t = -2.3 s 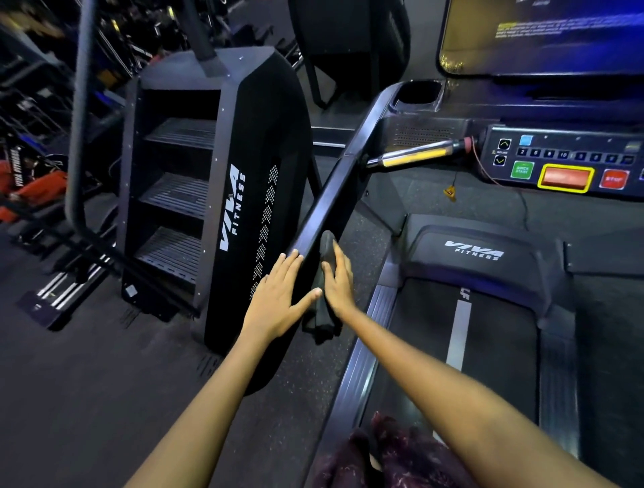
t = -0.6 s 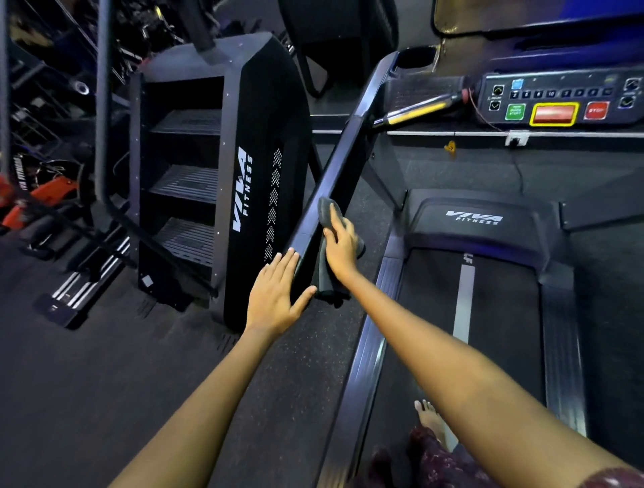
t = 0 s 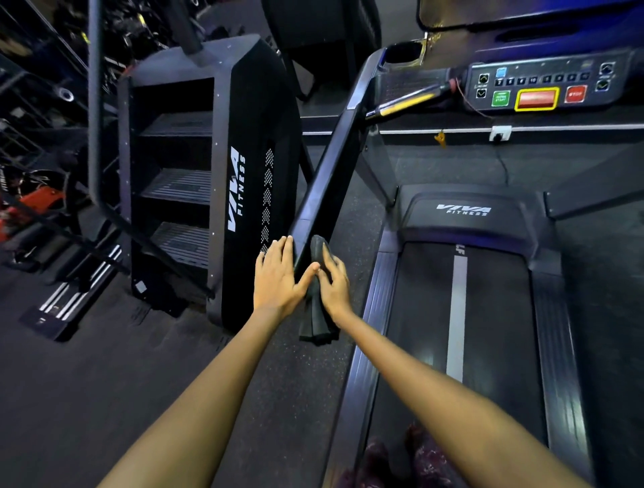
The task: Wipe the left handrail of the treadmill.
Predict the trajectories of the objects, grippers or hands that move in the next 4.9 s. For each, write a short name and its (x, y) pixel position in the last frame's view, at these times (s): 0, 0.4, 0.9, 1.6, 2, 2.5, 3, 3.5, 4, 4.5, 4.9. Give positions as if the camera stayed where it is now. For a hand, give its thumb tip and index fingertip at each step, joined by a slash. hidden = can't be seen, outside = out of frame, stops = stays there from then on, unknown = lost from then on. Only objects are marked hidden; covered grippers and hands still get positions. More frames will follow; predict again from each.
grey and pink cleaning cloth: (318, 294) (313, 311) (307, 321) (326, 289) (339, 246) (340, 232) (348, 205) (356, 176) (358, 164) (366, 134) (371, 125)
left hand: (315, 259)/(288, 237) (281, 253)/(284, 240) (257, 248)/(283, 243) (278, 252)/(253, 248) (299, 256)/(263, 248) (301, 254)/(274, 259) (307, 246)/(276, 257) (327, 216)/(293, 211) (344, 175)/(317, 165) (352, 151)/(326, 139) (354, 135)/(325, 121)
right hand: (316, 271)/(325, 246) (312, 287)/(321, 262) (306, 293)/(320, 265) (306, 258)/(294, 239) (318, 228)/(294, 217) (318, 215)/(294, 208) (327, 195)/(306, 189) (340, 171)/(314, 166) (348, 149)/(324, 143) (356, 113)/(340, 109) (355, 100)/(348, 99)

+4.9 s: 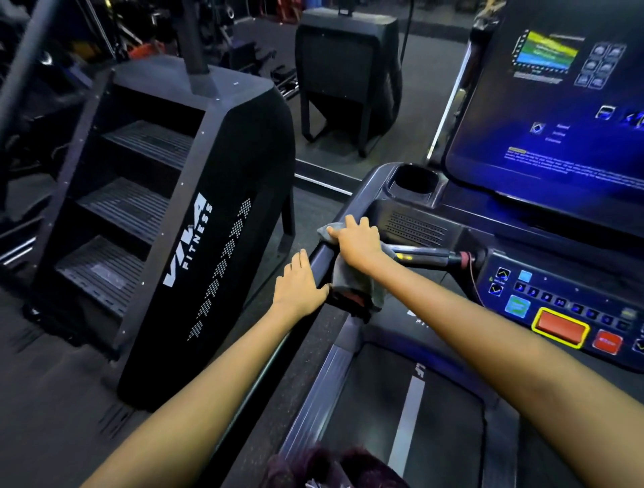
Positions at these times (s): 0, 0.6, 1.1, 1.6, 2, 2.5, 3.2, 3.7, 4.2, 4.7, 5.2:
grey and pink cleaning cloth: (355, 270) (373, 248) (405, 217) (391, 233) (388, 235) (396, 234) (386, 237) (389, 221) (394, 215) (395, 204) (409, 202)
left hand: (330, 281)/(300, 247) (334, 268)/(306, 243) (359, 256)/(325, 223) (357, 252)/(323, 218) (353, 240)/(322, 213) (351, 235)/(325, 216) (349, 237)/(323, 220) (375, 232)/(340, 204) (365, 228)/(345, 198) (371, 208)/(349, 187) (372, 207)/(347, 183)
right hand: (345, 235)/(337, 226) (344, 231)/(338, 218) (372, 203)/(367, 199) (362, 221)/(345, 210) (367, 227)/(343, 226) (370, 220)/(348, 217) (363, 219)/(342, 208) (383, 198)/(366, 186) (380, 193)/(373, 183) (386, 171)/(388, 166) (393, 173)/(392, 172)

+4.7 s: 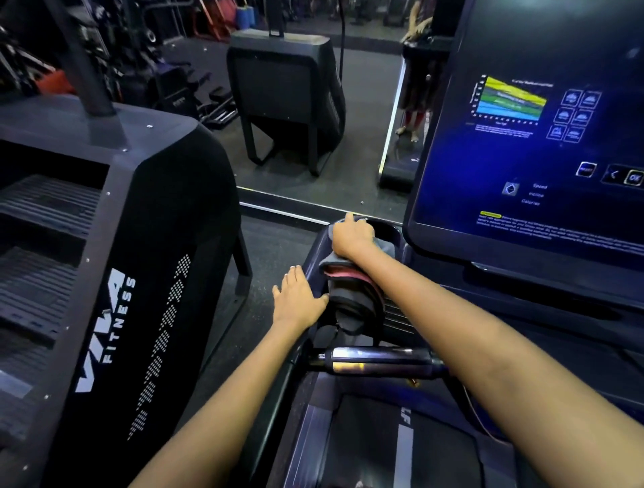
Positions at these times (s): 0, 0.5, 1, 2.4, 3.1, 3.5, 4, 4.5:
grey and pink cleaning cloth: (354, 276) (371, 272) (370, 266) (362, 249) (363, 277) (371, 314) (383, 321) (380, 297)
left hand: (326, 291)/(295, 264) (327, 289)/(292, 260) (332, 293)/(285, 255) (321, 256)/(314, 242) (320, 254)/(313, 243) (331, 257)/(313, 243) (335, 254)/(334, 238) (335, 252)/(335, 233)
right hand: (339, 239)/(340, 228) (347, 239)/(345, 235) (340, 241)/(321, 235) (362, 217)/(375, 212) (378, 249)/(386, 239) (377, 270)/(381, 269) (371, 278)/(365, 268) (356, 256)/(353, 258)

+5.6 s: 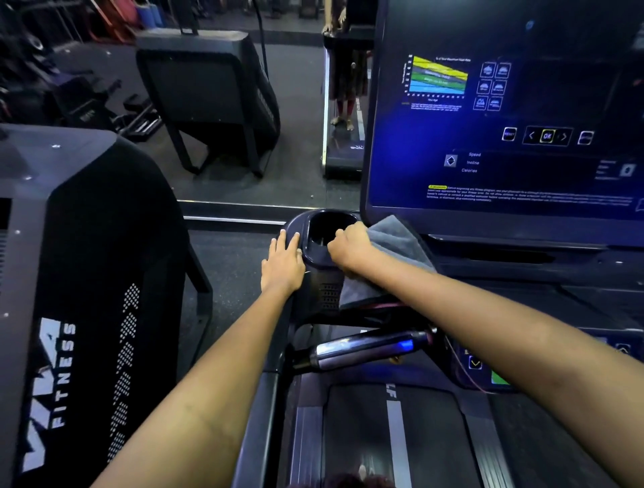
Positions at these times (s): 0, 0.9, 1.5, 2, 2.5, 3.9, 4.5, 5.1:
grey and pink cleaning cloth: (387, 264) (353, 313) (330, 314) (336, 313) (382, 327) (351, 275) (328, 268) (330, 259)
left hand: (297, 249)/(294, 232) (286, 244)/(289, 236) (288, 242)/(293, 236) (292, 242)/(298, 240) (297, 246)/(300, 245) (292, 244)/(296, 249) stops
right hand: (338, 252)/(338, 248) (317, 282)/(301, 267) (306, 269)/(301, 261) (311, 269)/(307, 265) (365, 280)/(358, 274) (320, 246)/(324, 247) (318, 233)/(324, 223) (313, 237)/(323, 247)

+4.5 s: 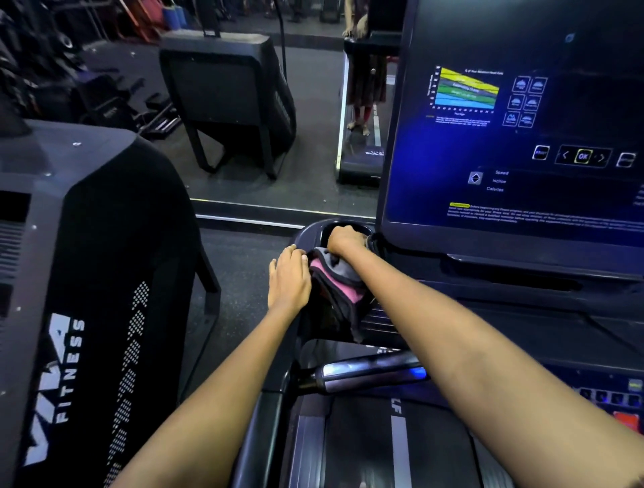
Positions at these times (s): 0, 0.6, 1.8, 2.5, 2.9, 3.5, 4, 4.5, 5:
grey and pink cleaning cloth: (340, 283) (342, 273) (361, 309) (365, 315) (366, 311) (359, 340) (406, 305) (414, 365) (327, 384)
left hand: (300, 257)/(303, 256) (302, 257)/(306, 259) (300, 258)/(304, 259) (308, 254)/(302, 251) (308, 254)/(303, 253) (309, 254)/(305, 255) (310, 257)/(306, 260) (303, 272)/(301, 267) (292, 279)/(299, 270)
right hand: (331, 246)/(338, 235) (326, 250)/(335, 260) (345, 296)/(332, 273) (349, 324)/(332, 307) (346, 313)/(330, 300) (337, 332)/(319, 324) (386, 275)/(363, 257) (386, 325)/(349, 308) (316, 323)/(322, 322)

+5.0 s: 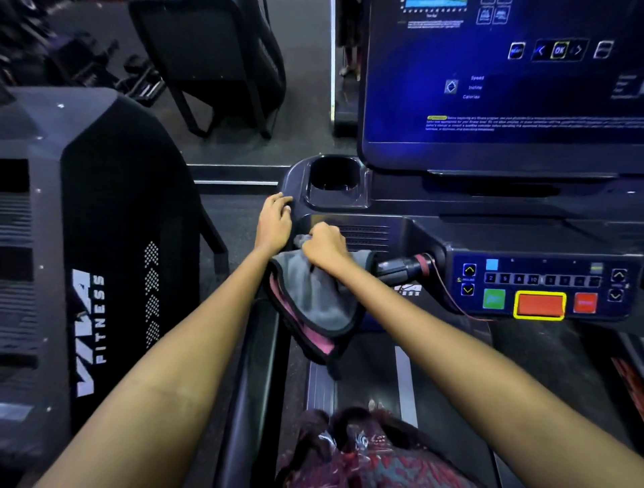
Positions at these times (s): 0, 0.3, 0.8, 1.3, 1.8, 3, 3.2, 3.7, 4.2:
grey and pink cleaning cloth: (320, 294) (322, 306) (342, 341) (400, 309) (411, 307) (402, 308) (386, 307) (401, 306) (428, 310)
left hand: (282, 209)/(288, 201) (287, 207)/(290, 199) (290, 209)/(289, 199) (297, 237)/(283, 214) (301, 267)/(289, 236) (301, 271)/(294, 257) (300, 274)/(297, 261) (299, 276)/(296, 265) (298, 276)/(296, 268)
right hand: (306, 242)/(312, 243) (298, 268)/(304, 262) (312, 328)/(308, 304) (368, 264)/(361, 256) (374, 276)/(377, 273) (380, 288)/(383, 265) (379, 291)/(381, 266) (403, 288)/(409, 264) (435, 269)/(427, 255)

